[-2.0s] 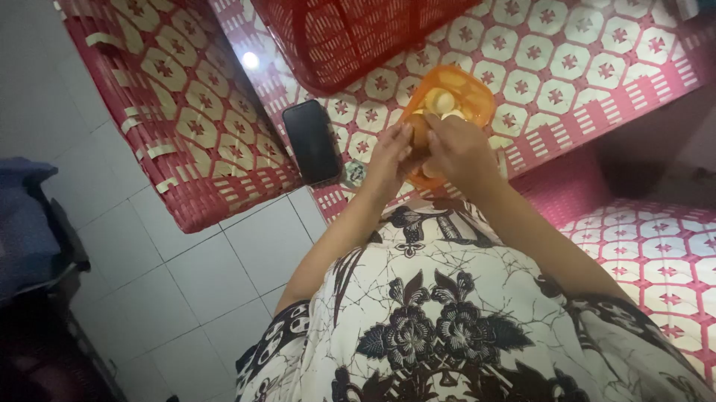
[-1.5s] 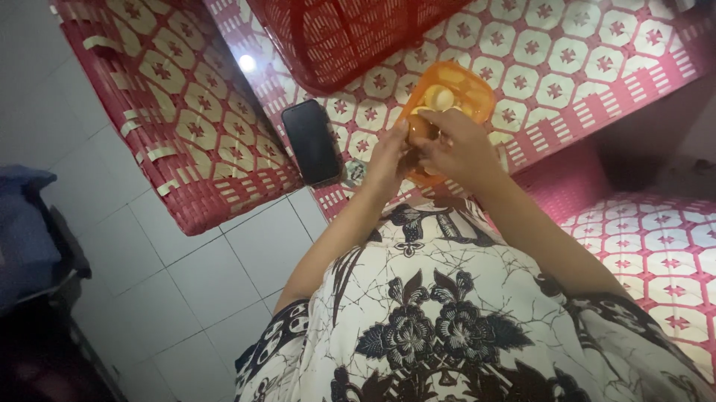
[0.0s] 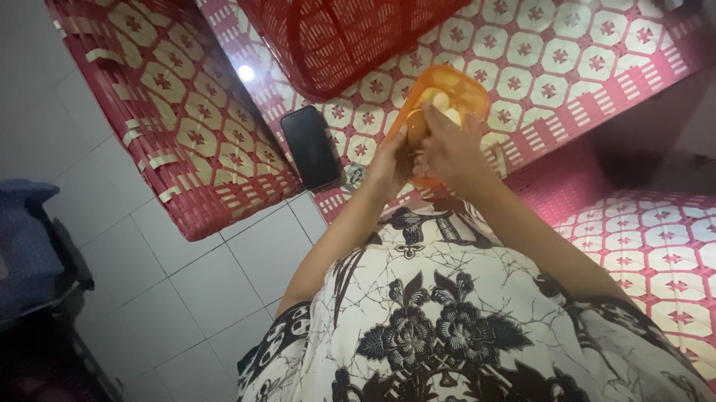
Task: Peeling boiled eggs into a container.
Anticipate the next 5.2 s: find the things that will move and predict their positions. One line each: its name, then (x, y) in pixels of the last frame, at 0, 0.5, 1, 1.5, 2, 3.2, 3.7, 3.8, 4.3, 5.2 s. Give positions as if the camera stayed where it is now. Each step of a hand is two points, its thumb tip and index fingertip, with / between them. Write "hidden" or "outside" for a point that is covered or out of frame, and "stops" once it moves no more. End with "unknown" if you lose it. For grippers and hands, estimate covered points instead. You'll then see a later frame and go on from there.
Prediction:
left hand: (401, 124)/(424, 119) (405, 128)/(428, 141) (402, 126)/(425, 132) (395, 128)/(423, 120) (398, 131)/(419, 122) (401, 132)/(426, 134) (396, 128)/(421, 127) (398, 130)/(425, 134) (399, 132)/(420, 127) (404, 120)/(419, 135)
right hand: (430, 146)/(427, 105) (420, 137)/(424, 109) (430, 127)/(434, 117) (413, 137)/(420, 129) (419, 141)/(419, 132) (423, 136)/(423, 120) (431, 129)/(429, 119) (420, 137)/(425, 119) (425, 135)/(425, 118) (425, 139)/(421, 119)

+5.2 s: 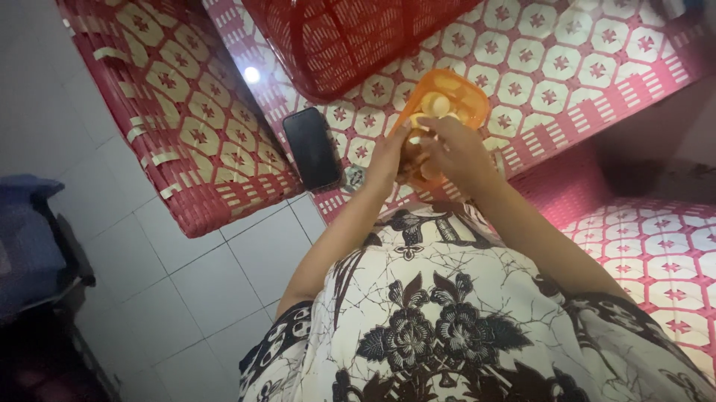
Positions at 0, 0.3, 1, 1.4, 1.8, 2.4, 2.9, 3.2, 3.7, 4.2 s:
boiled egg: (416, 137) (419, 139) (423, 139) (420, 136) (413, 137) (409, 131) (412, 125) (407, 132) (403, 128) (406, 133)
left hand: (406, 122)/(420, 138) (418, 129)/(421, 139) (408, 127)/(418, 131) (403, 129)/(419, 134) (397, 124)/(407, 136) (416, 128)/(416, 127) (410, 123)/(411, 114) (402, 131)/(403, 117) (401, 125)/(397, 115) (395, 130)/(396, 118)
right hand: (427, 142)/(423, 122) (430, 135)/(426, 134) (427, 137)/(432, 121) (437, 132)/(434, 121) (435, 142)/(437, 142) (421, 123)/(417, 120) (430, 108)/(429, 111) (426, 124)/(423, 123) (412, 123)/(410, 112) (417, 123)/(414, 118)

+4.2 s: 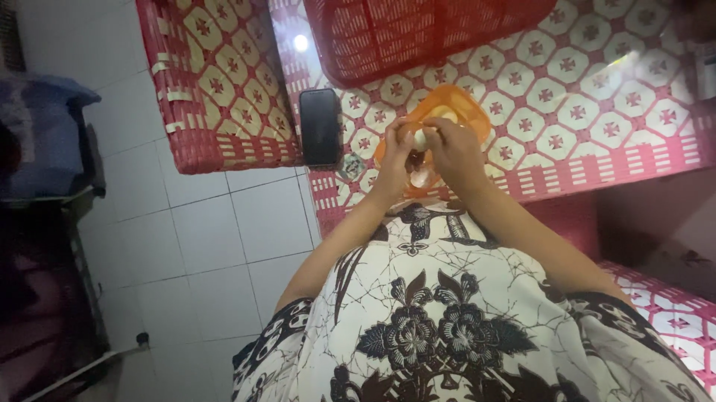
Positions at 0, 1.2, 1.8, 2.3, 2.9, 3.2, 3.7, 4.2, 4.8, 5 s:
left hand: (405, 133)/(408, 121) (412, 138)/(410, 121) (414, 138)/(411, 124) (396, 130)/(411, 127) (404, 125)/(418, 132) (410, 125)/(423, 132) (414, 128)/(423, 140) (406, 128)/(415, 127) (410, 132)/(425, 136) (408, 131)/(421, 129)
right hand: (428, 130)/(427, 125) (434, 134)/(435, 124) (436, 142)/(434, 129) (451, 128)/(440, 131) (418, 142)/(417, 127) (426, 138)/(421, 131) (426, 149)/(431, 135) (435, 137)/(434, 134) (420, 153)/(423, 130) (421, 147)/(422, 126)

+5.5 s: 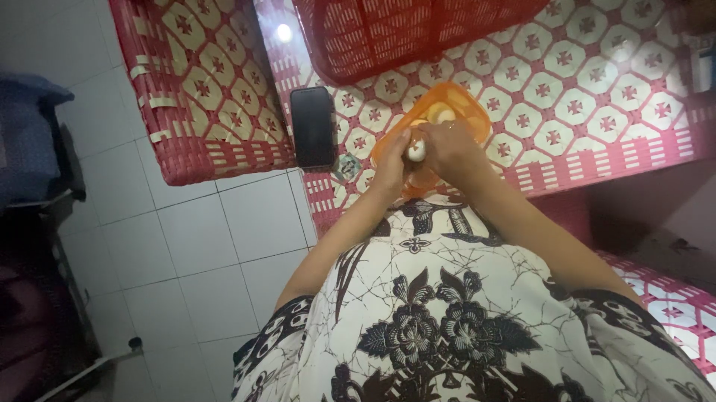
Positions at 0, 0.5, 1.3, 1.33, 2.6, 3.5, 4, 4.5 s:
right hand: (425, 148)/(419, 129) (434, 132)/(433, 128) (433, 128)/(431, 125) (434, 127)/(432, 125) (432, 132)/(427, 122) (421, 144)/(423, 135) (422, 143)/(423, 137) (425, 139)/(430, 132)

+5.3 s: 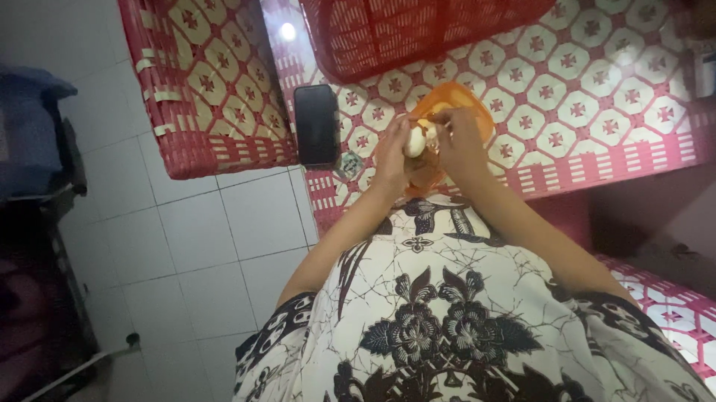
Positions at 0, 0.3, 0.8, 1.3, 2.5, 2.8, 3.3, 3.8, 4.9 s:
left hand: (402, 121)/(414, 115) (414, 126)/(420, 119) (412, 130)/(418, 129) (406, 126)/(413, 119) (405, 125)/(412, 121) (406, 126)/(422, 131) (408, 124)/(425, 134) (411, 127)/(427, 132) (391, 125)/(409, 121)
right hand: (438, 126)/(440, 117) (431, 129)/(427, 123) (429, 134)/(429, 127) (423, 127)/(424, 121) (437, 126)/(434, 123) (417, 143)/(423, 125) (430, 136)/(427, 131) (445, 126)/(440, 128) (423, 135)/(428, 118)

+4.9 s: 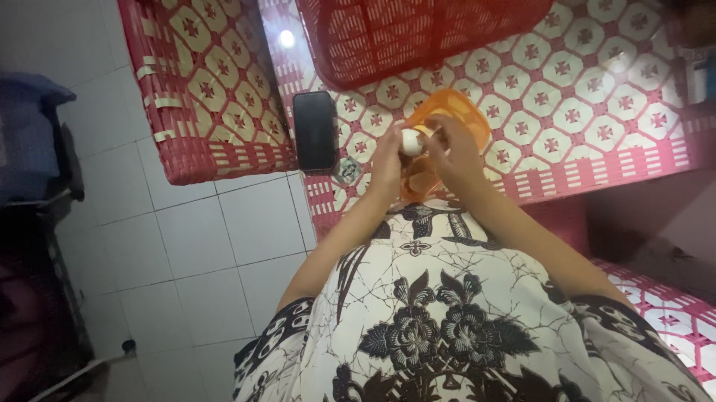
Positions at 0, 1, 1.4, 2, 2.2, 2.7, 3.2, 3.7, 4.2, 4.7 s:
boiled egg: (411, 142) (410, 138) (408, 139) (415, 141) (407, 137) (412, 132) (421, 140) (411, 144) (403, 148) (392, 143)
left hand: (392, 128)/(409, 124) (405, 130)/(412, 120) (391, 128)/(412, 128) (412, 134)/(415, 123) (393, 126)/(405, 118) (409, 131)/(408, 119) (415, 133)/(419, 121) (398, 132)/(417, 121) (395, 120)/(417, 139) (381, 116)/(412, 130)
right hand: (423, 138)/(429, 121) (440, 131)/(443, 134) (407, 148)/(413, 126) (444, 130)/(436, 128) (454, 128)/(446, 125) (430, 128)/(419, 129) (442, 128)/(432, 128) (462, 121)/(448, 128) (412, 155)/(413, 123) (437, 135)/(434, 133)

